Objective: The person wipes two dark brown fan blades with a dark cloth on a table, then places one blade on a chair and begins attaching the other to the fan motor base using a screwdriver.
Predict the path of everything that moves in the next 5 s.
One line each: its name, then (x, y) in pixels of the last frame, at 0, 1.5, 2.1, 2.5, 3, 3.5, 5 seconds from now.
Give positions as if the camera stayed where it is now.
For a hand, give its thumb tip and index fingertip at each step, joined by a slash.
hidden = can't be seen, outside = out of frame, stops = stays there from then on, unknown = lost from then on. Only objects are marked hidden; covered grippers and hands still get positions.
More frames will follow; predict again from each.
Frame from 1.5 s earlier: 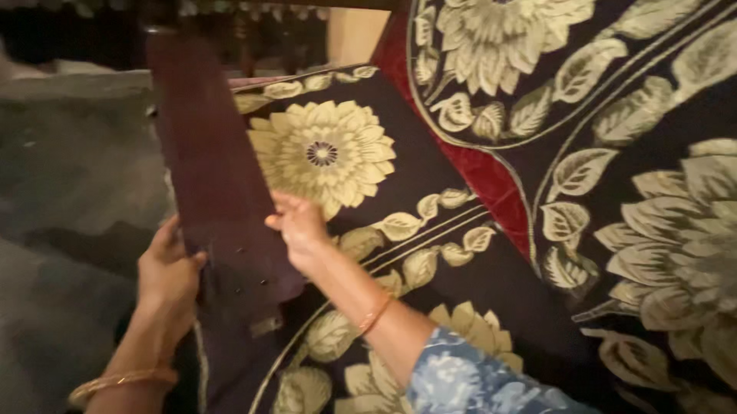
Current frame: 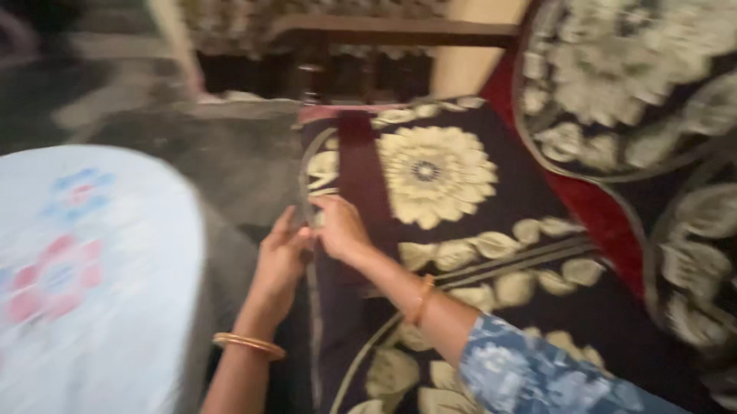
right hand: (307, 233)/(314, 199) outside outside outside outside outside unknown

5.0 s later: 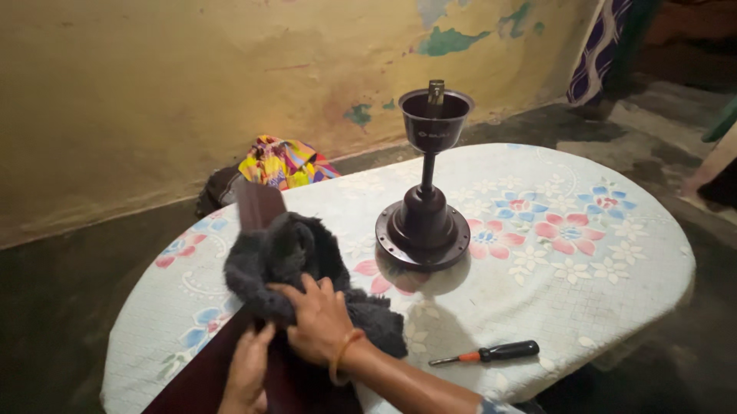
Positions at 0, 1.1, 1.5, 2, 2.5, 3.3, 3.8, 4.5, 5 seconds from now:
dark brown fan blade: (282, 334) (225, 384) hidden hidden (233, 363) (307, 395) (205, 386) outside (226, 406)
dark fluffy cloth: (302, 282) (287, 227) (304, 256) (303, 275) (295, 291) (300, 220) (292, 250) (274, 211) (274, 207)
left hand: (269, 320)/(271, 301) (222, 271)/(254, 255) (220, 280)/(258, 258) (199, 280)/(237, 260) (191, 284)/(239, 260) (250, 257)/(280, 246) (219, 262)/(250, 255) (234, 264)/(267, 245) (229, 256)/(267, 236)
right hand: (291, 329)/(271, 285) (277, 270)/(259, 231) (307, 299)/(289, 256) (320, 344)/(301, 314) (323, 356)/(293, 324) (305, 246)/(285, 206) (310, 290)/(280, 252) (274, 256)/(257, 221) (285, 251)/(265, 215)

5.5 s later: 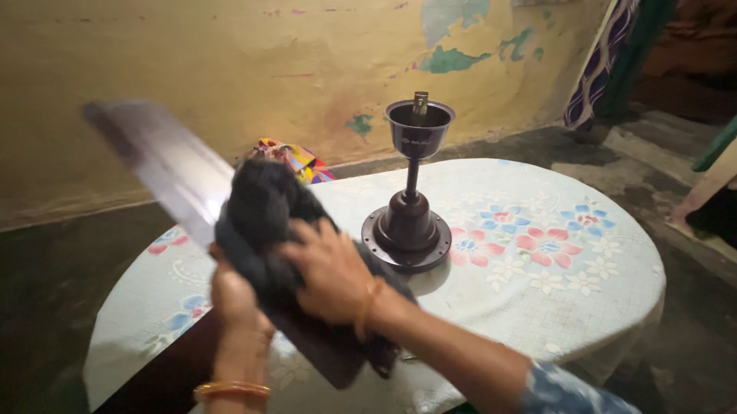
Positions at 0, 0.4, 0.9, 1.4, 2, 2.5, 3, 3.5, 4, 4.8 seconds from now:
dark brown fan blade: (225, 236) (197, 226) (268, 245) (236, 263) (188, 239) (213, 297) (67, 312) (107, 298) (110, 306) (88, 175)
dark fluffy cloth: (282, 239) (272, 252) (306, 208) (297, 215) (258, 289) (201, 221) (261, 208) (296, 224) (286, 226) (297, 223)
left hand: (214, 242)/(259, 224) (184, 239)/(243, 218) (228, 237)/(245, 231) (235, 280)/(233, 251) (183, 224)/(182, 210) (172, 259)/(197, 239) (193, 271)/(217, 250) (238, 278)/(243, 275) (247, 282)/(252, 278) (151, 223)/(142, 215)
right hand: (298, 285)/(278, 254) (293, 317)/(277, 292) (272, 212)/(275, 154) (260, 188)/(296, 131) (233, 308)/(236, 254) (218, 264)/(177, 221) (253, 221)/(249, 171) (272, 213)/(279, 192) (260, 235)/(262, 206) (274, 174)/(280, 154)

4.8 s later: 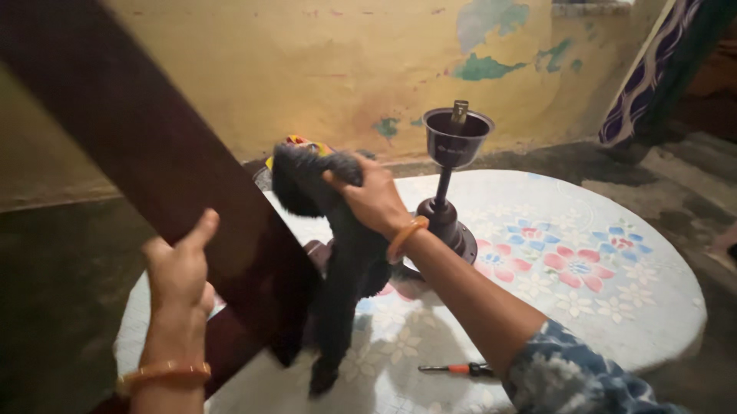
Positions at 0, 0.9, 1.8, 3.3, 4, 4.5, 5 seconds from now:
dark brown fan blade: (161, 161) (277, 290) (275, 265) (267, 231) (144, 182) (112, 231) (124, 262)
dark fluffy cloth: (343, 224) (337, 153) (336, 200) (326, 220) (315, 292) (301, 251) (353, 241)
left hand: (210, 211)/(203, 203) (264, 240)/(256, 227) (252, 270)/(247, 261) (247, 222)/(250, 213) (142, 210)/(149, 227) (226, 263)/(211, 273) (202, 266)/(190, 268)
right hand: (327, 175)/(333, 155) (294, 195)/(274, 156) (307, 173)/(351, 120) (303, 168)/(297, 159) (302, 297)/(295, 266) (300, 291)/(311, 216) (356, 203)/(367, 192)

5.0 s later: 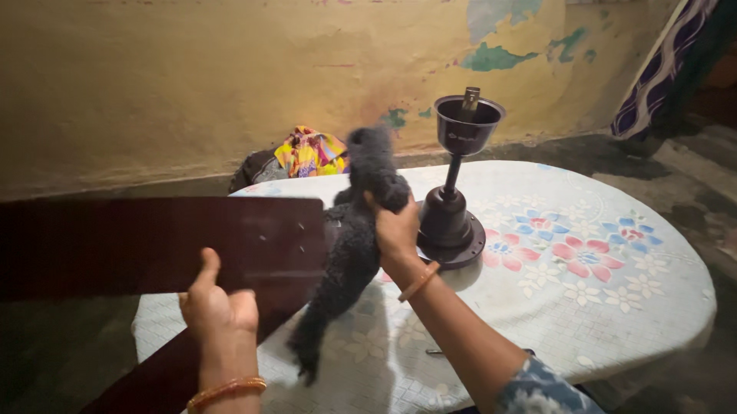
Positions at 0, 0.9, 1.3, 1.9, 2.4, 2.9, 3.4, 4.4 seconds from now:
dark brown fan blade: (132, 247) (132, 264) (112, 246) (122, 212) (312, 88) (591, 101) (631, 257) (573, 242)
dark fluffy cloth: (357, 230) (349, 241) (281, 239) (334, 295) (308, 237) stops
left hand: (209, 253)/(197, 254) (250, 269)/(238, 271) (278, 274)/(260, 254) (210, 250)/(191, 260) (329, 174)/(323, 145) (595, 175)/(595, 130) (570, 205)/(558, 205) (558, 224)/(558, 236)
right hand: (361, 193)/(372, 183) (331, 219)/(354, 192) (284, 264)/(270, 219) (334, 296)/(344, 246) (404, 174)/(387, 165) (647, 204)/(627, 198) (675, 310)/(687, 309) (604, 275)/(627, 269)

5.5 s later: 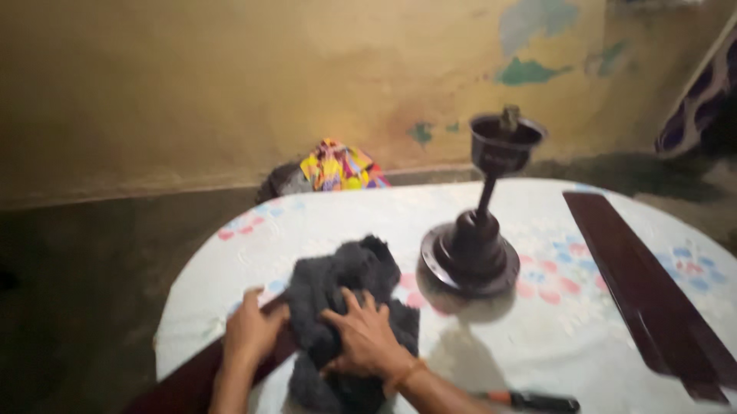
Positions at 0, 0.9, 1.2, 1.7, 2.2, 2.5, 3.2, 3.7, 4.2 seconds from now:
dark fluffy cloth: (346, 313) (338, 291) (352, 276) (359, 268) (362, 274) (323, 302) (309, 301) (297, 294) (326, 305)
left hand: (290, 309)/(259, 289) (306, 356)/(277, 299) (308, 358)/(278, 296) (302, 358)/(275, 301) (297, 359)/(273, 300) (295, 357)/(282, 306) (294, 352)/(278, 297) (293, 347)/(279, 297) (291, 345)/(279, 299)
right hand: (329, 377)/(321, 316) (319, 310)/(297, 277) (335, 284)/(328, 258) (353, 274)/(346, 252) (355, 281)/(349, 259) (307, 317)/(303, 306) (308, 312)/(304, 302) (288, 303)/(291, 301) (305, 312)/(312, 309)

